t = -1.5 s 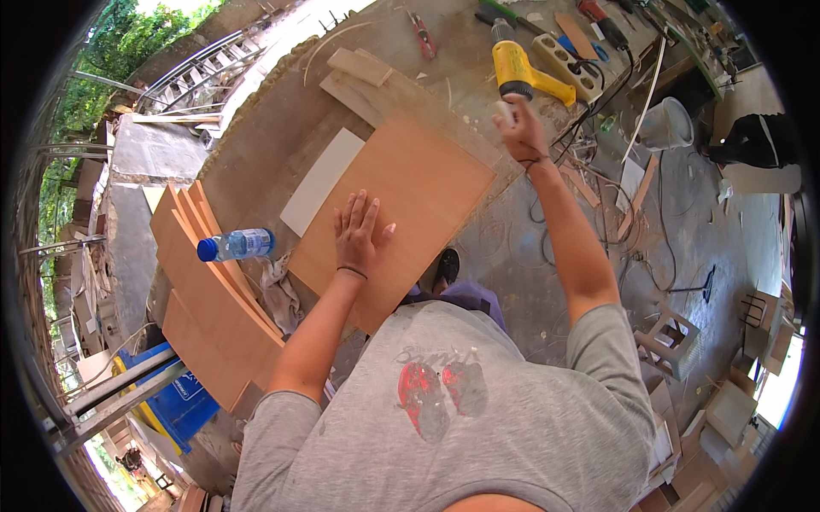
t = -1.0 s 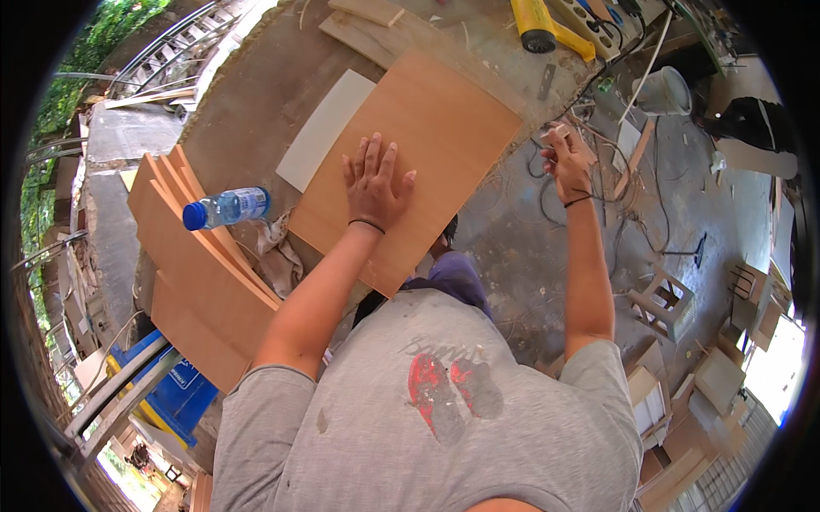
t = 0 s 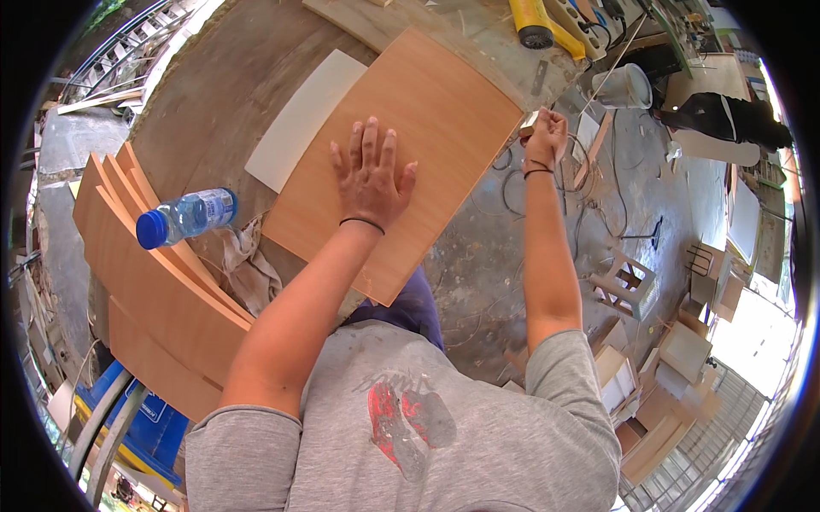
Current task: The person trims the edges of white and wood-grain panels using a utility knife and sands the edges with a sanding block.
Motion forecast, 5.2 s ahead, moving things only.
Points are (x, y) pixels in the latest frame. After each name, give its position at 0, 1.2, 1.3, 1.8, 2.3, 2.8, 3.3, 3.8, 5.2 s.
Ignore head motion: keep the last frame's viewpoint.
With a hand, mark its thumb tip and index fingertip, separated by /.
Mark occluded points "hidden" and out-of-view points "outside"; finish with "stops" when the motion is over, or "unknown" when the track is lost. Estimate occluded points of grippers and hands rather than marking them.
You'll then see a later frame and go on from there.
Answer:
small edge trimmer block: (529, 123) (529, 113) (529, 114) (524, 121) (506, 148) (480, 182) (428, 252) (402, 284) (500, 205)
left hand: (411, 166)/(392, 131) (436, 187)/(419, 139) (436, 187)/(418, 139) unknown
right hand: (543, 108)/(545, 113) (529, 112)/(544, 105) (529, 113)/(543, 106) (522, 121)/(536, 114) (503, 148)/(519, 139) (474, 189)/(492, 174) (421, 261)/(439, 241) (392, 296)/(412, 275) (504, 200)/(501, 188)

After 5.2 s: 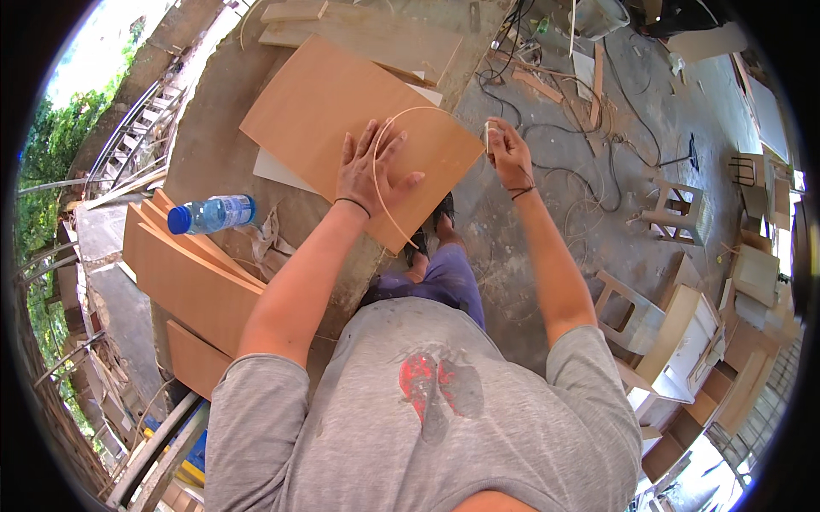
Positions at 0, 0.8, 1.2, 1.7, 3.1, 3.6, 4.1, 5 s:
wood-grain panel: (359, 138) (362, 136) (382, 121) (384, 120) (410, 116) (406, 118) (396, 116) (409, 120)
small edge trimmer block: (489, 138) (453, 200) (495, 144) (487, 183) (535, 137) (541, 147) (458, 164) (474, 186)
left hand: (416, 174)/(401, 133) (420, 170)/(405, 130) (439, 161)/(438, 124) (442, 160)/(441, 123) (421, 166)/(424, 121) (423, 166)/(426, 122) (419, 160)/(417, 121) (438, 153)/(444, 126)
right hand: (490, 131)/(485, 124) (450, 197)/(459, 186) (490, 141)/(501, 134) (481, 186)/(491, 177) (532, 135)/(537, 128) (533, 137)/(544, 141) (455, 159)/(474, 155) (471, 185)/(481, 169)

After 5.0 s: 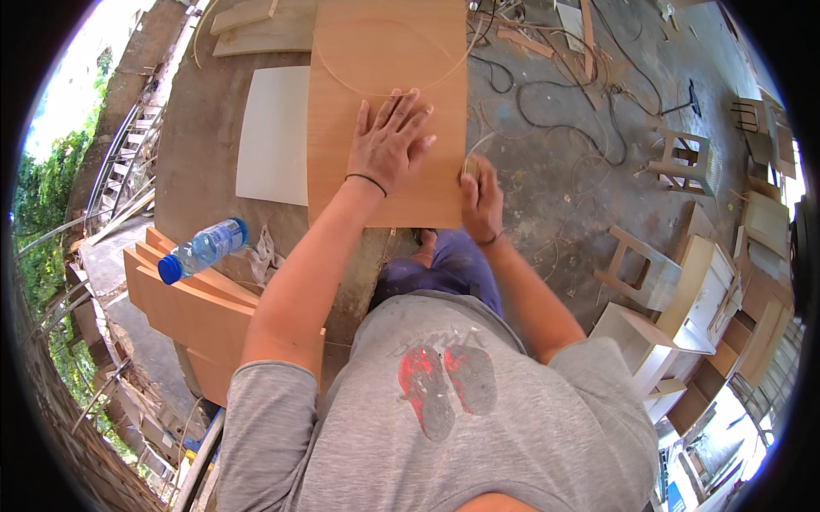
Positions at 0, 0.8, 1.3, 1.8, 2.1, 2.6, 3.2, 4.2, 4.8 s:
wood-grain panel: (387, 109) (381, 120) (381, 122) (382, 118) (367, 127) (324, 158) hidden (349, 132) (354, 124)
small edge trimmer block: (469, 169) (463, 95) (468, 165) (470, 210) (477, 202) (446, 138) (481, 151) (480, 154) (462, 208)
left hand: (425, 139)/(426, 109) (423, 148)/(417, 114) (425, 144)/(419, 112) (425, 142)/(417, 109) (414, 141)/(389, 110) (412, 180)/(407, 140) unknown
right hand: (466, 169)/(474, 150) (457, 102)/(464, 86) (464, 173)/(472, 153) (465, 219)/(474, 198) (472, 206)/(473, 190) (450, 141)/(443, 124) (469, 152)/(484, 141) (470, 161)/(482, 146) (448, 212)/(464, 192)

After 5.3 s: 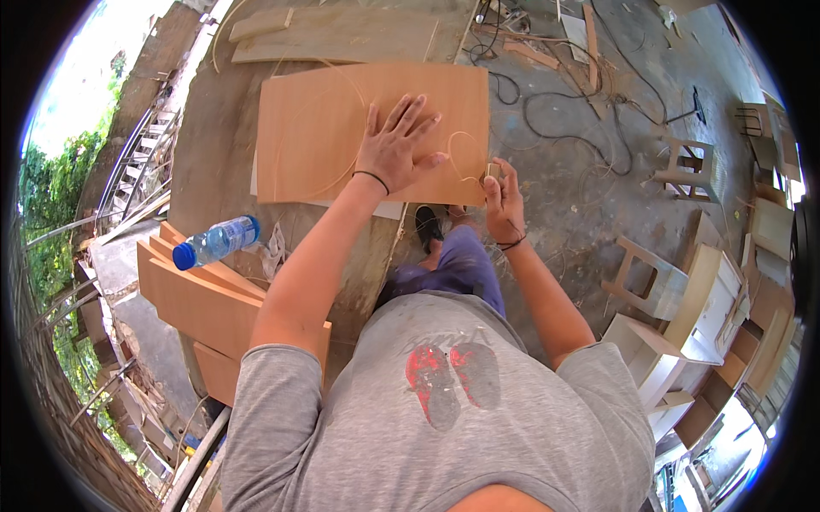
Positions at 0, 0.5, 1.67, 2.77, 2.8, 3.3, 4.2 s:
small edge trimmer block: (492, 173) (508, 152) (515, 117) (570, 151) (572, 149) (642, 14) outside
long curled edge-banding strip: (359, 147) (359, 147) (359, 147) (310, 165) (312, 167) (308, 276) hidden
left hand: (438, 158)/(435, 115) (448, 136)/(430, 98) (406, 147)/(397, 112) (405, 127)/(383, 107) (403, 128)/(382, 108) (388, 233)/(365, 216) (421, 301)/(411, 303)
right hand: (489, 177)/(496, 158) (505, 160)/(506, 145) (503, 114)/(522, 109) (571, 145)/(573, 142) (572, 142)/(578, 136) (612, 14)/(633, 3) outside

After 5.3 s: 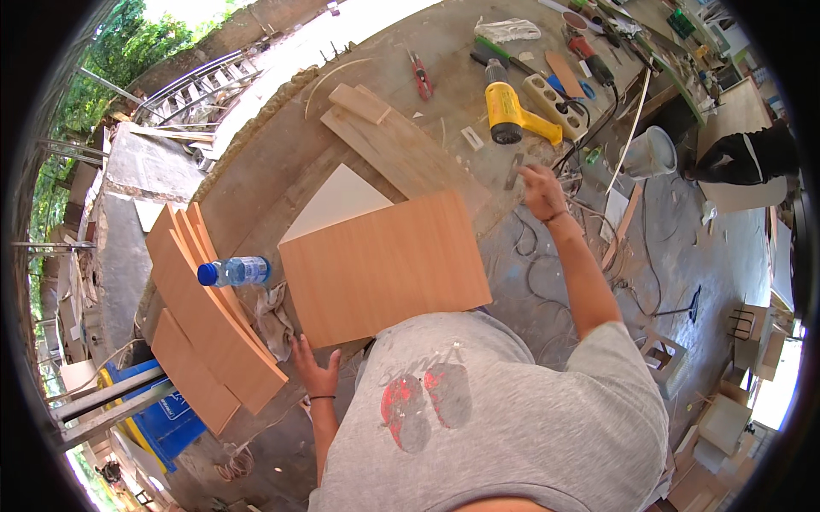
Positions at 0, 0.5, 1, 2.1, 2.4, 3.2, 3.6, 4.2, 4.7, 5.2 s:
flat metal blade: (514, 172) (513, 175) (491, 258) (484, 298) (434, 314) (438, 296) (433, 298) (516, 222) (503, 242) (482, 253)
left hand: (338, 356)/(300, 336) (345, 358)/(312, 342) (316, 341)/(316, 340) (386, 251)/(359, 225) (382, 256)/(354, 230) stops
right hand: (527, 186)/(517, 173) (516, 180)/(512, 174) (490, 246)/(488, 245) (484, 303)/(485, 296) (435, 324)/(437, 313) (462, 290)/(457, 284) (461, 295)/(456, 290) (509, 248)/(509, 246) (498, 256)/(498, 253) (493, 262)/(493, 259)

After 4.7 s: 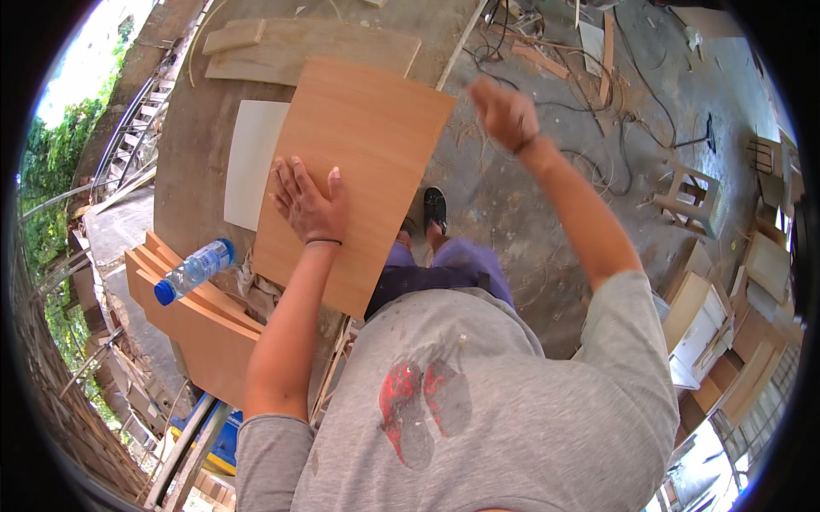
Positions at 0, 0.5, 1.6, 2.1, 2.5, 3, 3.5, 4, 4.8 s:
wood-grain panel: (352, 182) (353, 179) (353, 181) (351, 180) (354, 179) (352, 178) (350, 183) (350, 184) (343, 197)
flat metal blade: (469, 87) (448, 110) (466, 117) (425, 177) (421, 185) (402, 220) (503, 99) (512, 145) (372, 278)
left hand: (336, 171)/(294, 156) (339, 170)/(296, 156) (343, 164)/(301, 150) (339, 162)/(297, 151) (338, 163)/(297, 151) (340, 164)/(299, 151) (361, 171)/(318, 147) (381, 250)/(373, 223) (347, 212)/(325, 180)
right hand: (471, 107)/(470, 104) (467, 116)/(466, 113) (472, 144)/(465, 139) (442, 184)/(432, 179) (438, 187)/(431, 181) (433, 204)/(424, 199) (501, 114)/(503, 106) (510, 138)/(501, 129) (392, 287)/(376, 278)

